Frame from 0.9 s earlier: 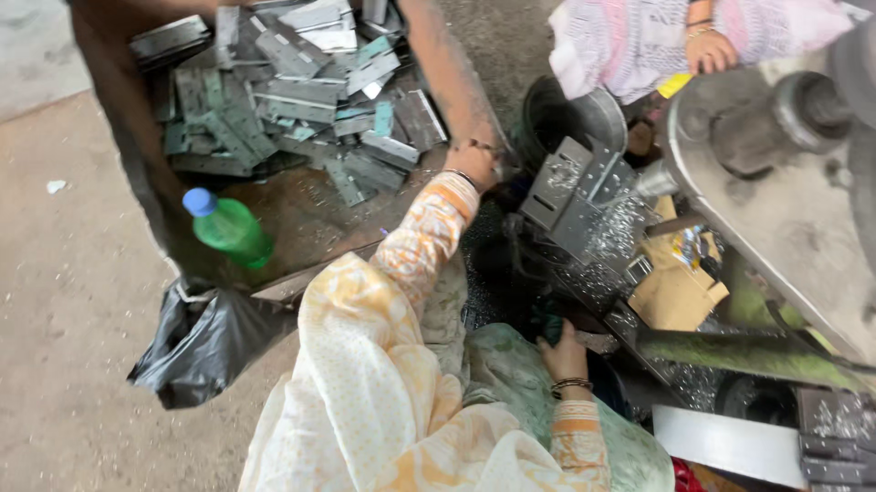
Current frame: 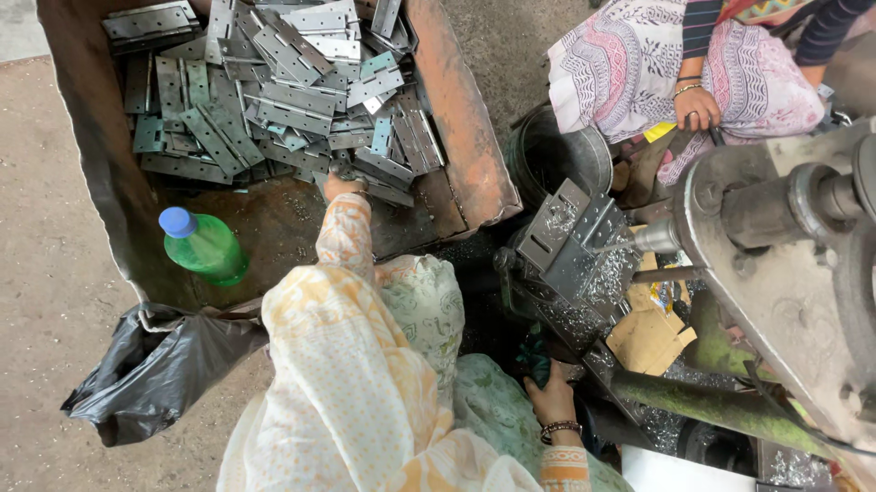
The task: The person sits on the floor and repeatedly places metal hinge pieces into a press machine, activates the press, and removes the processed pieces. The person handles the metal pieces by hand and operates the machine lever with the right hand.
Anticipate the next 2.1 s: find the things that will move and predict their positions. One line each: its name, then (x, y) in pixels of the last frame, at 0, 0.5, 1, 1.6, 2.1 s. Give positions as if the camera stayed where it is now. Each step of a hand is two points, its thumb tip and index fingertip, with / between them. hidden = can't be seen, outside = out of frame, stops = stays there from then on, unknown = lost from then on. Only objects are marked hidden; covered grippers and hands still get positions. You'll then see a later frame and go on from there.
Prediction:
steel hinge with holes: (372, 183) (445, 199) (616, 257) (618, 236) (609, 240)
left hand: (370, 184)/(346, 171) (432, 206)/(452, 193) (550, 315)/(566, 313) (547, 285)/(564, 276) (551, 296)/(559, 280)
right hand: (527, 379)/(551, 358) (520, 377)/(543, 355) (526, 379)/(550, 358) (507, 379)/(538, 357) (525, 377)/(550, 356)

